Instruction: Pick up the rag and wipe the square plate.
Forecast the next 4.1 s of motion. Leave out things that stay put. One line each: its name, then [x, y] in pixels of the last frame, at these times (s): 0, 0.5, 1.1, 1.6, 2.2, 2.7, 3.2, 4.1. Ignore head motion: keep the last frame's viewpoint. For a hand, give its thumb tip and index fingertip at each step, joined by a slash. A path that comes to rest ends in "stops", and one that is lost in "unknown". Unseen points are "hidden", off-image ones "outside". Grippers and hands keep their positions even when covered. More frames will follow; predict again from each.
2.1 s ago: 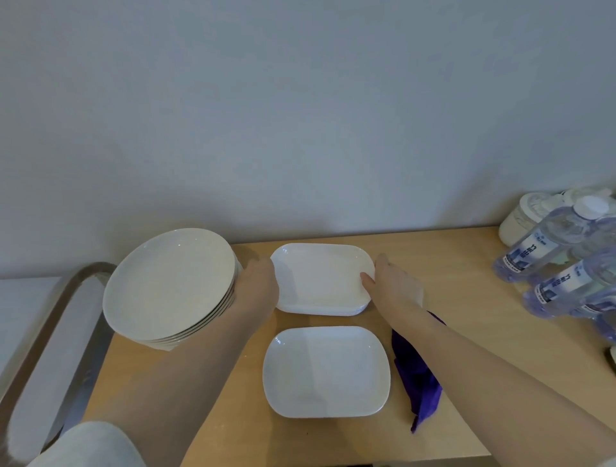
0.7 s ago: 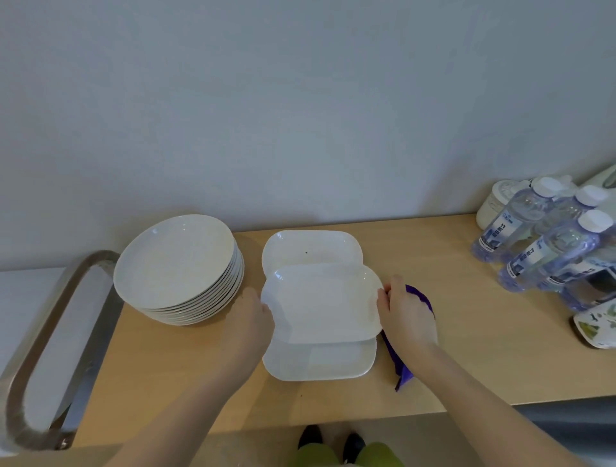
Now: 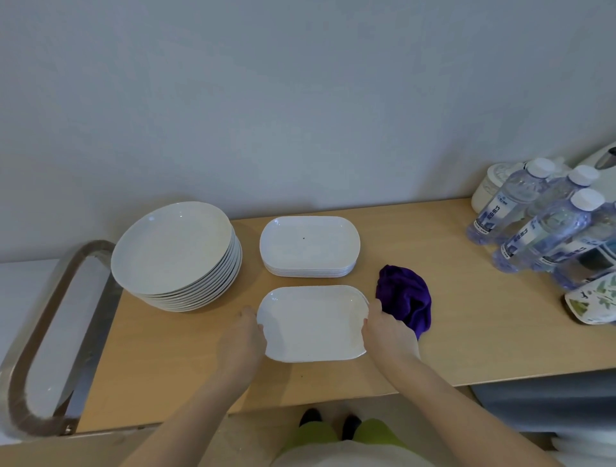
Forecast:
purple rag: [404, 298] [404, 298] [406, 306] [368, 276] [340, 309] [356, 311] [364, 304] [373, 305]
left hand: [255, 322]/[255, 321] [259, 324]/[258, 324] [259, 323]/[262, 323] [258, 317]/[263, 309] [260, 320]/[269, 311] [267, 320]/[275, 302] [262, 328]/[272, 324] [263, 322]/[273, 301]
right hand: [378, 322]/[376, 312] [380, 320]/[377, 306] [428, 292]/[439, 283] [371, 270]/[376, 273] [271, 315]/[279, 312] [320, 342]/[319, 324] [313, 309]/[312, 281] [333, 355]/[352, 327]

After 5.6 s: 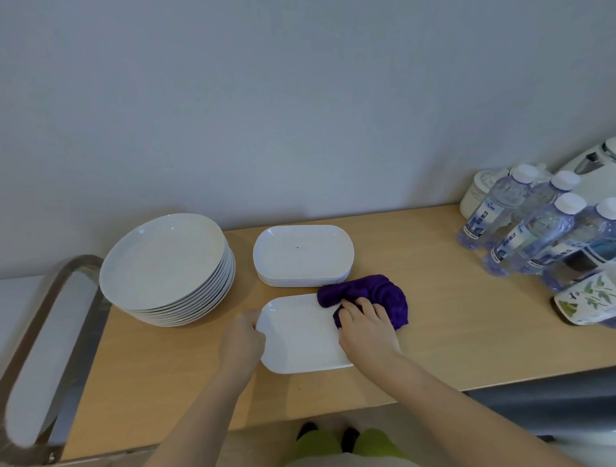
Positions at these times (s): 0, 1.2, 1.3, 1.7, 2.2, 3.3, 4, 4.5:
purple rag: [371, 298] [400, 291] [393, 298] stops
white square plate with a dark speck: [303, 252] [303, 252] [303, 252] [303, 252] [303, 253] [313, 270] [313, 328] [312, 332]
left hand: [252, 342]/[274, 336] [256, 318]/[260, 296] [258, 299]/[263, 276] [260, 256]/[264, 256] [256, 257]/[249, 253] [262, 284]/[260, 277] [261, 335]/[257, 333] [257, 340]/[256, 336]
right hand: [350, 351]/[349, 331] [379, 310]/[380, 303] [377, 288]/[380, 296] [353, 236]/[364, 234] [348, 248]/[358, 242] [371, 260]/[373, 260] [370, 319]/[377, 325] [366, 321]/[373, 325]

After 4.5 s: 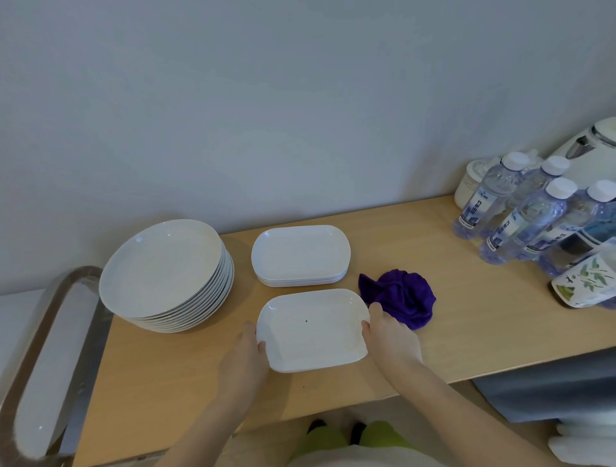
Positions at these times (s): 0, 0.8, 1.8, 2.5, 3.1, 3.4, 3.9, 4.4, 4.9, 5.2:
purple rag: [402, 296] [385, 306] [355, 293] [349, 319] [343, 309] [327, 308] [355, 302] [326, 310] [347, 314] [364, 304]
left hand: [259, 341]/[258, 336] [257, 333]/[259, 325] [257, 332]/[262, 316] [260, 333]/[269, 314] [258, 337]/[273, 317] [257, 337]/[273, 322] [261, 335]/[270, 313] [259, 336]/[272, 312] [263, 337]/[277, 314] [259, 340]/[278, 313]
right hand: [366, 316]/[374, 319] [411, 283]/[398, 279] [390, 277]/[383, 268] [305, 356]/[289, 325] [300, 345]/[296, 306] [276, 339]/[262, 314] [330, 321]/[334, 294] [272, 333]/[267, 308] [325, 360]/[313, 345] [355, 340]/[347, 321]

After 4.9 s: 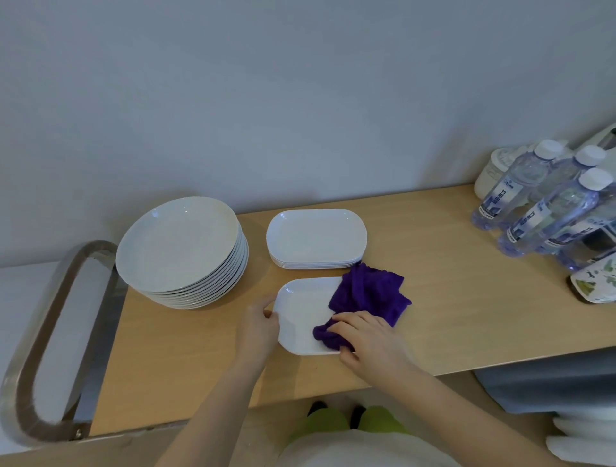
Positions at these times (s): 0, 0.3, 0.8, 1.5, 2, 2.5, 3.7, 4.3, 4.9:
purple rag: [366, 298] [382, 289] [353, 287] [381, 288] [386, 293] [396, 277] [405, 288] stops
left hand: [278, 317]/[293, 295] [274, 320]/[295, 295] [273, 318]/[295, 298] [272, 317]/[285, 296] [271, 317]/[282, 295] [271, 308]/[272, 285] [271, 239]/[266, 226] [267, 237]/[263, 222] [266, 239]/[265, 234]
right hand: [340, 343]/[328, 328] [370, 324]/[362, 306] [306, 301]/[298, 279] [366, 311]/[356, 291] [379, 323]/[363, 301] [410, 286]/[400, 266] [363, 234]/[361, 221] [370, 237]/[366, 219] [373, 238]/[369, 224]

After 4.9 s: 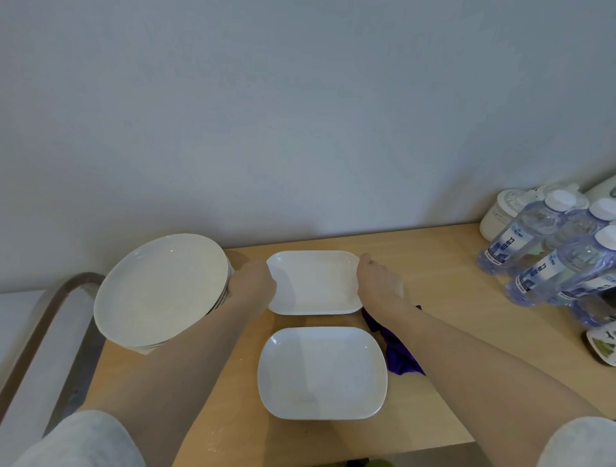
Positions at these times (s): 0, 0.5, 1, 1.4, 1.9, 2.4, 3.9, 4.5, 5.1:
purple rag: [398, 350] [398, 350] [398, 350] [398, 350] [398, 350] [398, 350] [343, 347] [361, 350] [350, 345]
white square plate: [314, 281] [314, 278] [323, 283] [328, 328] [326, 370] [321, 374] stops
left hand: [258, 280]/[257, 273] [260, 278]/[261, 276] [265, 274]/[259, 274] [266, 320]/[261, 321] [263, 360]/[260, 350] [257, 370]/[254, 357] [263, 361]/[276, 346] [261, 358]/[275, 339] [259, 358]/[280, 346]
right hand: [372, 282]/[367, 266] [373, 281]/[370, 264] [387, 271]/[385, 264] [385, 307]/[392, 306] [389, 351]/[390, 346] [391, 362]/[383, 353] [272, 370]/[276, 342] [322, 387]/[329, 354] [288, 367]/[314, 323]

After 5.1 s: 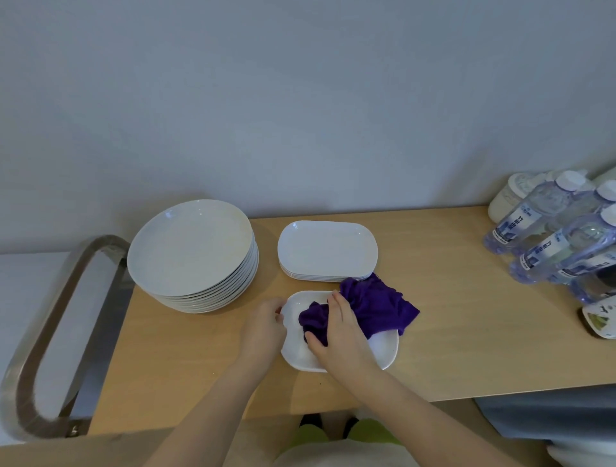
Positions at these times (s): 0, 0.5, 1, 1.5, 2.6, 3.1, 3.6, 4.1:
purple rag: [364, 308] [349, 305] [328, 302] [341, 312] [361, 310] [337, 308] [368, 316] [377, 295]
right hand: [306, 325]/[331, 288] [313, 327]/[340, 297] [287, 337]/[312, 296] [321, 360]/[329, 321] [347, 345]/[353, 321] [298, 351]/[305, 321] [352, 352]/[353, 323] [376, 315]/[382, 300]

